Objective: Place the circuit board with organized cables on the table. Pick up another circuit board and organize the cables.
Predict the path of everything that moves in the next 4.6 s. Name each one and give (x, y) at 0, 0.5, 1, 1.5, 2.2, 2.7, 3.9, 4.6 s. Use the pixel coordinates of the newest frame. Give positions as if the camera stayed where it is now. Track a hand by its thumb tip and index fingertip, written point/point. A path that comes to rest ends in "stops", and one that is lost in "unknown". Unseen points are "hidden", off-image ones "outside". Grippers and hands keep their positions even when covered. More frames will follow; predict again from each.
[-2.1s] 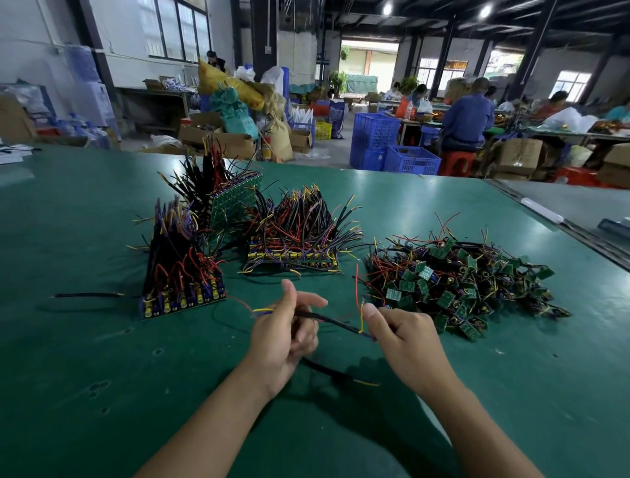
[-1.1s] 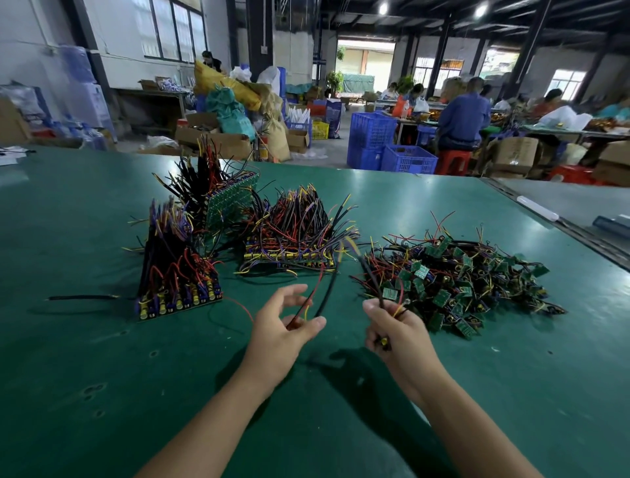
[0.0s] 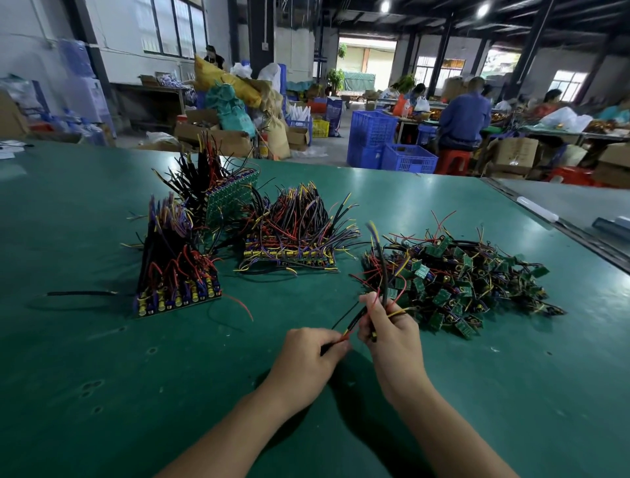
small circuit board with black cable: (382, 310) (357, 309) (343, 312) (402, 225) hidden hidden hidden hidden
small circuit board with black cable: (343, 337) (308, 304) (333, 306) (399, 223) hidden hidden hidden hidden
large circuit board panel with wires: (175, 274) (175, 274) (175, 274) (175, 274) (175, 274) (175, 274) (197, 275) (279, 292)
left hand: (350, 342)/(351, 352) (316, 313)/(328, 303) (322, 309)/(336, 298) (325, 304)/(339, 298) (328, 307)/(335, 297) (323, 308)/(333, 305) (187, 279)/(167, 278) (259, 291)/(278, 304)
right hand: (369, 294)/(358, 302) (344, 307)/(326, 302) (334, 311)/(324, 310) (413, 233)/(412, 231) (378, 242)/(390, 250) (324, 279)/(320, 301) (333, 305)/(324, 314) (365, 289)/(333, 290)

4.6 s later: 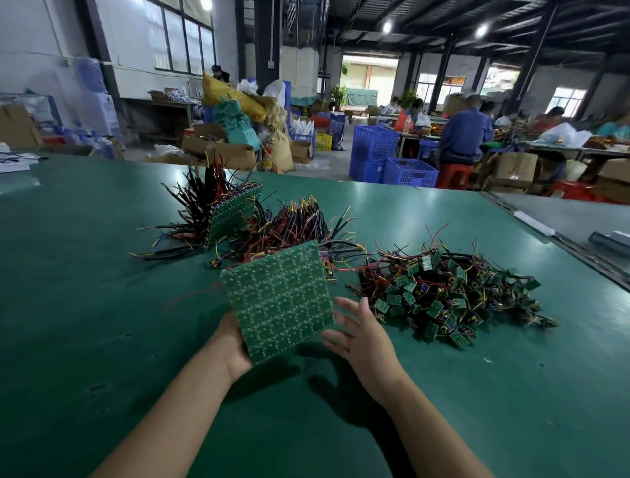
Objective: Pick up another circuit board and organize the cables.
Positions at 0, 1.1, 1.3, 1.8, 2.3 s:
large circuit board panel with wires: (278, 301) (316, 315) (326, 316) (343, 304) (328, 318)
left hand: (259, 300)/(277, 312) (297, 311)/(300, 290) (287, 327)/(298, 294) (298, 347)/(304, 309) (283, 299)/(308, 314)
right hand: (361, 299)/(330, 300) (331, 326)/(322, 314) (347, 327)/(340, 309) (359, 317)/(342, 308) (344, 324)/(329, 317)

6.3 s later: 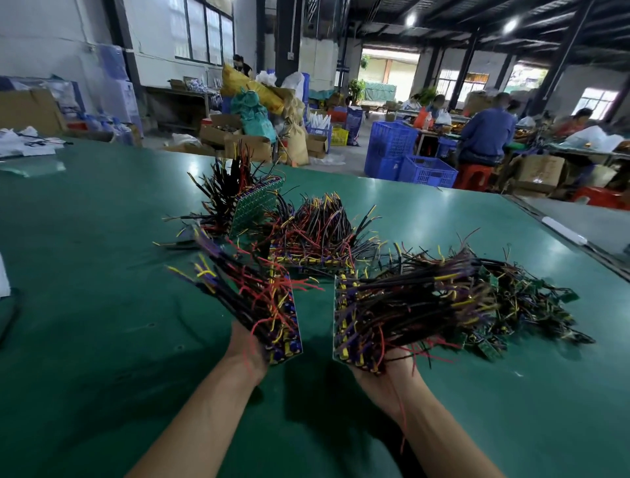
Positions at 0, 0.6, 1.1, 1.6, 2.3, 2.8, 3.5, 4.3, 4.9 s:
large circuit board panel with wires: (379, 317) (364, 322) (329, 308) (327, 308) (331, 310) (334, 318) (311, 310) (279, 298) (258, 286)
narrow circuit board section with wires: (266, 310) (262, 302) (252, 298) (247, 297) (243, 291) (257, 280) (299, 286) (404, 280) (390, 282)
left hand: (265, 315)/(284, 303) (246, 283)/(269, 287) (235, 277)/(258, 273) (234, 287)/(249, 275) (232, 291)/(215, 287) (246, 287)/(243, 274) (285, 276)/(269, 266) (326, 311)/(335, 310) (316, 331)/(301, 293)
right hand: (366, 321)/(353, 314) (368, 340)/(356, 328) (353, 318)/(356, 315) (345, 329)/(354, 301) (353, 320)/(365, 302) (372, 307)/(350, 306) (335, 330)/(327, 299) (406, 298)/(388, 291) (402, 300)/(388, 301)

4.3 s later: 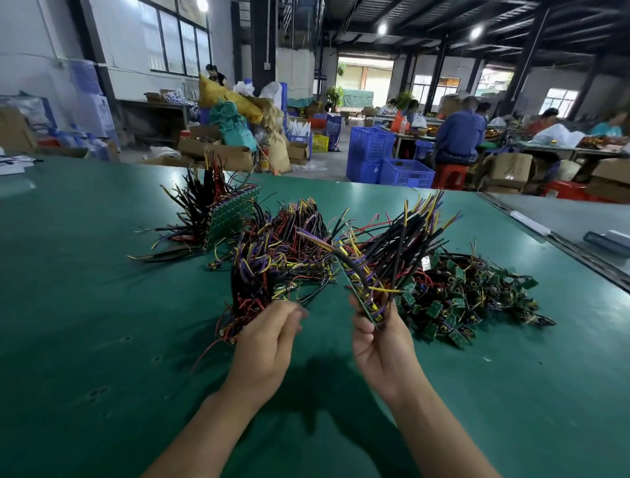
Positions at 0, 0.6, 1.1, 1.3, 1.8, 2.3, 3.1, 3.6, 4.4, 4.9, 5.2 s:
large circuit board panel with wires: (251, 301) (234, 291) (210, 278) stops
narrow circuit board section with wires: (372, 276) (360, 279) (317, 306) (309, 316) (324, 319) (336, 318) (340, 319) (346, 316) (391, 300) (337, 307) (293, 298)
circuit board strip with wires: hidden hidden hidden hidden hidden hidden hidden (311, 316) (317, 345) (316, 356) (316, 356)
left hand: (297, 310)/(306, 309) (294, 332)/(278, 296) (268, 288)/(286, 303) (269, 297)/(299, 307) (295, 321)/(319, 316) (300, 317)/(309, 322) (305, 307)/(317, 341) (301, 307)/(322, 330) (306, 318)/(280, 352) (322, 311)/(309, 292) (275, 303)/(259, 298)
right hand: (375, 293)/(358, 288) (371, 295)/(358, 297) (350, 307)/(340, 302) (340, 317)/(333, 308) (352, 326)/(341, 314) (364, 303)/(341, 313) (360, 320)/(344, 316) (348, 313)/(333, 319) (394, 301)/(380, 304) (371, 293)/(330, 301) (324, 344)/(316, 305)

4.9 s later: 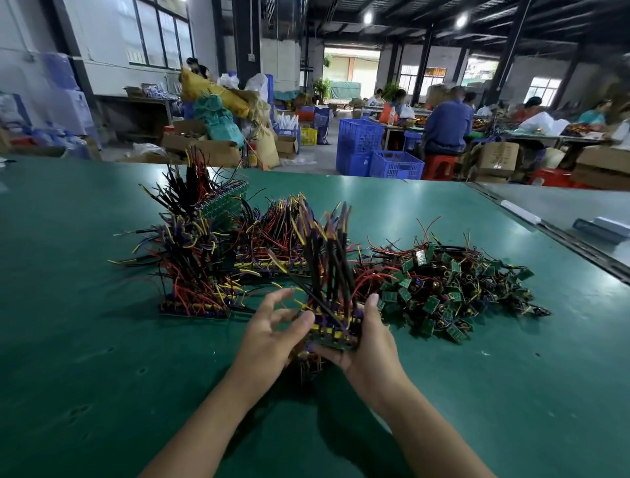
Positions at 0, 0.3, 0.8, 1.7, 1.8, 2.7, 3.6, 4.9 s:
narrow circuit board section with wires: (332, 310) (284, 302) (274, 307) (260, 313) stops
circuit board strip with wires: (311, 365) (311, 365) (310, 367) (329, 363) (331, 360) (317, 346) (315, 335) (305, 341)
left hand: (316, 314)/(301, 293) (267, 306)/(249, 301) (257, 309)/(234, 307) (313, 316)/(315, 327) (327, 325)/(328, 354) (301, 302)/(298, 358) (287, 310)/(305, 353) (286, 308)/(311, 339)
right hand: (366, 291)/(324, 302) (319, 347)/(309, 306) (296, 385)/(295, 349) (315, 328)/(328, 334) (325, 322)/(334, 335) (351, 300)/(318, 345) (323, 320)/(305, 330) (339, 304)/(322, 343)

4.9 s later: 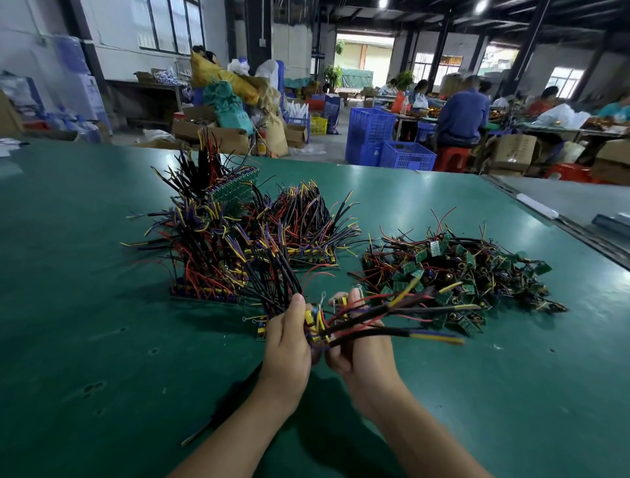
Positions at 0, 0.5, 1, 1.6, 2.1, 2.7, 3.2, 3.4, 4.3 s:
circuit board strip with wires: (317, 327) (349, 390) (357, 410) stops
short circuit board piece with wires: (343, 310) (374, 299) (380, 296) (367, 306) (344, 324) (343, 336) (342, 319) (341, 320) (341, 325)
left hand: (297, 294)/(322, 326) (351, 342)/(313, 373) (333, 334)/(344, 294) (337, 331)/(339, 326) (341, 345)/(325, 338) (322, 315)/(329, 334) (330, 317)/(331, 323) (330, 311)/(327, 321) (332, 316)/(327, 346)
right hand: (352, 292)/(334, 330) (386, 276)/(345, 304) (390, 276)/(348, 316) (377, 284)/(332, 334) (348, 305)/(340, 332) (340, 313)/(350, 318) (354, 291)/(356, 320) (341, 306)/(340, 320) (340, 303)/(341, 343)

